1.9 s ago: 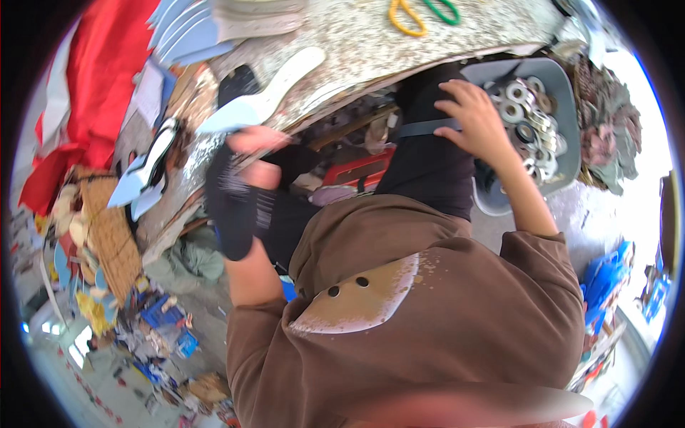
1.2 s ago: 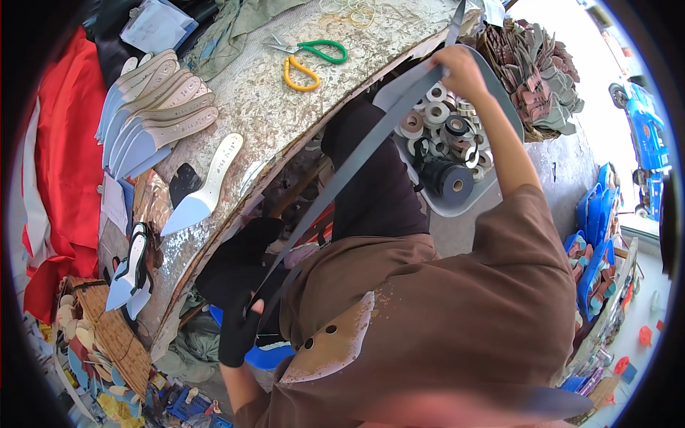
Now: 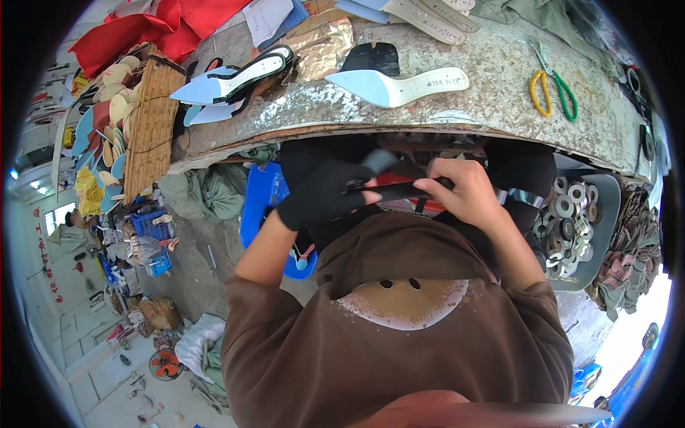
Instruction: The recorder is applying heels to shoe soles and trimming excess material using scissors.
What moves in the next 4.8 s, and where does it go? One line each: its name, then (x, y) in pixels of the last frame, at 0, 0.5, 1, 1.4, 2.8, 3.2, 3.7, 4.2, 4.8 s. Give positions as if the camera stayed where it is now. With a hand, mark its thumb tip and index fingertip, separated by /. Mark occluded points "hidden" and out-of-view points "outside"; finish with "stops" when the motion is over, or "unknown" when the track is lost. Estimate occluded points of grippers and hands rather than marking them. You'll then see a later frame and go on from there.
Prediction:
white insole with blue pointed toe: (398, 90) (398, 90) (397, 93) (401, 89) (408, 94) (417, 94) (442, 109) (450, 118) (394, 168)
long black binding strip: (398, 189) (391, 183) (435, 160) (449, 122) (448, 121) (447, 142) (462, 150) (467, 111) (457, 151)
left hand: (376, 203)/(371, 191) (332, 192)/(332, 181) (372, 81)/(362, 71) (385, 88)/(384, 67) (397, 77)/(388, 73) (418, 85)/(416, 83) (432, 96)/(433, 94) (449, 112)/(449, 106) (406, 184)/(390, 166)
right hand: (419, 186)/(437, 186) (438, 193)/(439, 178) (426, 139)/(425, 144) (404, 63)/(405, 58) (413, 87)/(420, 87) (435, 83)/(439, 79) (463, 101)/(466, 96) (478, 112)/(487, 108) (476, 145)/(482, 149)

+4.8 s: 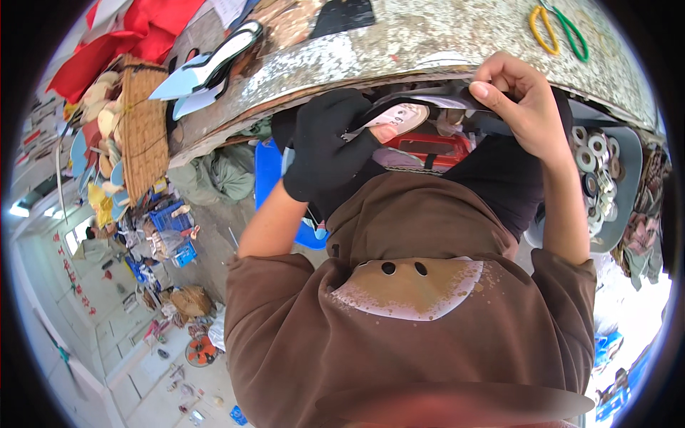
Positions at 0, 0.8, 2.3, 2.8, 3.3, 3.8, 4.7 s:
white insole with blue pointed toe: (383, 122) (362, 155) (378, 109) (346, 110) (353, 91) (413, 153) (367, 117)
long black binding strip: (449, 94) (427, 108) (439, 130) (495, 133) (479, 122) (510, 134) (522, 138)
scissors with yellow and green handles: (555, 24) (555, 24) (555, 24) (550, 35) (564, 55) (456, 169) (543, 39)
left hand: (394, 138)/(374, 121) (360, 75)/(375, 78) (393, 116)/(411, 100) (346, 99)/(357, 100) (371, 75)/(371, 77) (436, 131)/(415, 108) (337, 99)/(353, 91)
right hand: (470, 85)/(480, 90) (387, 105)/(396, 100) (432, 112)/(428, 110) (554, 43)/(560, 33) (568, 74)/(574, 58) (442, 193)/(451, 145) (536, 51)/(532, 26)

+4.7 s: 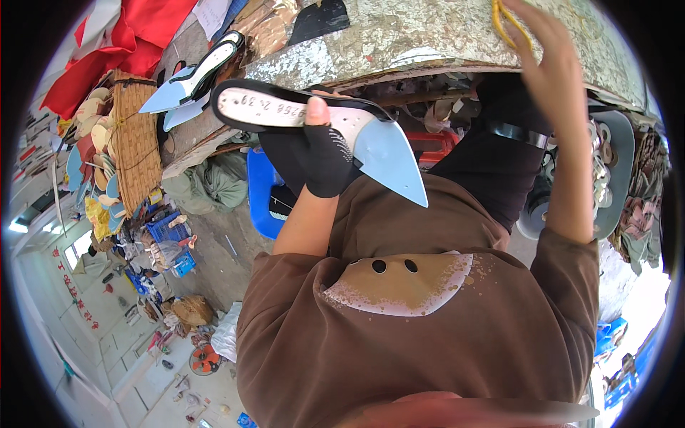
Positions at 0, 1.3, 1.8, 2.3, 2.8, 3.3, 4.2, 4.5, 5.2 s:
white insole with blue pointed toe: (334, 120) (173, 94) (180, 91) stops
white insole with blue pointed toe: hidden hidden hidden outside outside outside (367, 40) stops
long black binding strip: (514, 133) (514, 133) (514, 133) (514, 133) (514, 133) (514, 133) (534, 142) (443, 146) (372, 89)
scissors with yellow and green handles: (512, 24) (515, 7) stops
left hand: (308, 105)/(324, 96) (214, 44)/(203, 44) (276, 10)/outside outside outside outside (444, 142)/(445, 128) (314, 166)/(306, 163) (367, 74)/(362, 61)
right hand: (504, 36)/(497, 12) (404, 30)/(414, 29) outside outside outside outside (447, 137)/(455, 124) (503, 138)/(522, 137) (367, 94)/(368, 97)

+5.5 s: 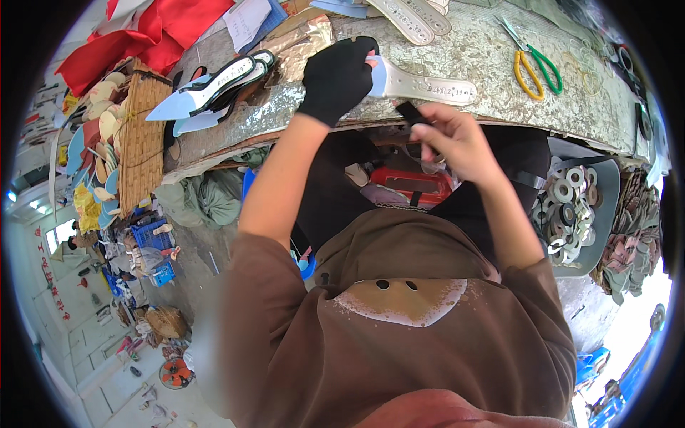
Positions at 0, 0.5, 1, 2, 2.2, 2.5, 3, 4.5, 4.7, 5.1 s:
white insole with blue pointed toe: (392, 81) (381, 75) (396, 73) (394, 71) (397, 70) (399, 70) (399, 72) (402, 76) (400, 75) (429, 85)
long black binding strip: (413, 116) (392, 56) (457, 100) (464, 97) (461, 102) (452, 102) (451, 95) (451, 131) (450, 130) (474, 145)
left hand: (376, 67)/(373, 59) (375, 75)/(368, 64) (374, 77)/(369, 66) (371, 63)/(377, 41) (373, 63)/(379, 40) (373, 63)/(369, 48) (372, 62)/(371, 47) (400, 59)/(393, 56) (406, 61)/(393, 60) (413, 77)/(418, 75)
right hand: (414, 125)/(411, 124) (383, 68)/(389, 45) (431, 49)/(434, 45) (439, 17)/(431, 43) (406, 13)/(416, 40) (387, 40)/(392, 35) (393, 47)/(381, 40) (419, 68)/(425, 64) (424, 73)/(429, 70) (454, 83)/(453, 76)

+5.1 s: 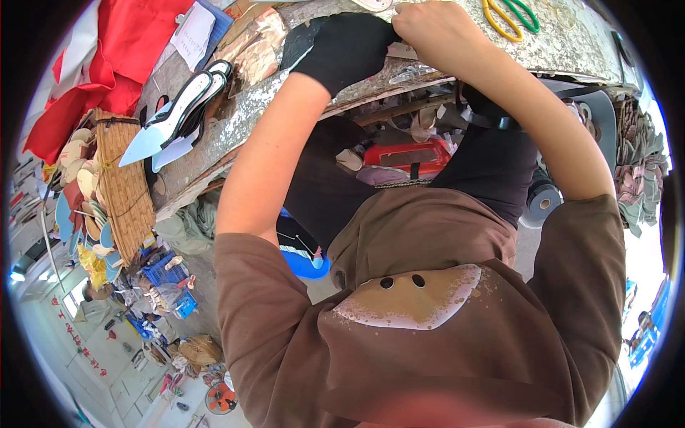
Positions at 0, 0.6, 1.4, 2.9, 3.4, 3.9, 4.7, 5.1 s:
white insole with blue pointed toe: (398, 50) (436, 52) (352, 168) (388, 170) (420, 152) (375, 106) (383, 132) (432, 177)
long black binding strip: (462, 102) (474, 86) (379, 102) (429, 135) (529, 141) (521, 133) (489, 118) (524, 132)
scissors with yellow and green handles: (507, 13) (507, 13) (507, 13) (507, 13) (507, 13) (504, 19) (448, 168) (449, 166)
left hand: (379, 46)/(384, 42) (421, 59)/(409, 50) (340, 131)/(337, 108) (396, 149)/(375, 131) (450, 148)/(434, 127) (357, 97)/(369, 102) (396, 114)/(381, 99) (407, 137)/(408, 141)
right hand: (424, 41)/(421, 34) (445, 44)/(462, 37) (410, 111)/(413, 106) (426, 137)/(412, 134) (419, 133)/(426, 127) (505, 31)/(515, 22) (437, 194)/(434, 148) (440, 185)/(436, 154)

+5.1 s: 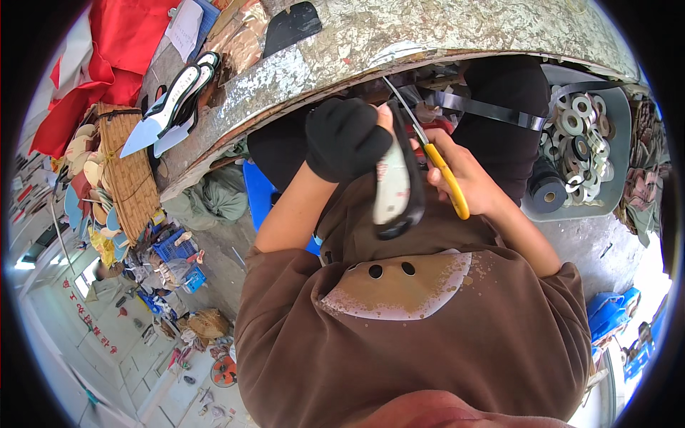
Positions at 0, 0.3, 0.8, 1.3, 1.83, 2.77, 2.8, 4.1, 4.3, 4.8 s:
white insole with blue pointed toe: (393, 166) (318, 121) (330, 109) (213, 135) (154, 115) (160, 112) stops
white insole with blue pointed toe: hidden hidden hidden hidden outside (365, 16) (363, 16) (376, 16) stops
long black binding strip: (482, 109) (482, 109) (482, 109) (482, 109) (501, 113) (525, 118) (524, 119) (588, 123) (588, 114) (398, 129)
scissors with yellow and green handles: (431, 152) (500, 49) outside stops
left hand: (384, 122)/(382, 126) (301, 102)/(318, 91) (339, 97)/(337, 94) (229, 89)/(228, 93) (224, 55)/(205, 44) (475, 126)/(470, 102) (468, 128)/(463, 106) (381, 135)/(377, 135) (406, 144)/(402, 142) (363, 140)/(364, 128)
right hand: (420, 172)/(422, 138) (496, 55)/(494, 31) (400, 112)/(409, 119) (358, 99)/(373, 98) outside (393, 63)/(386, 20) (398, 72)/(393, 35) (610, 152)/(613, 149) (597, 134)/(602, 125) (426, 138)/(426, 112)

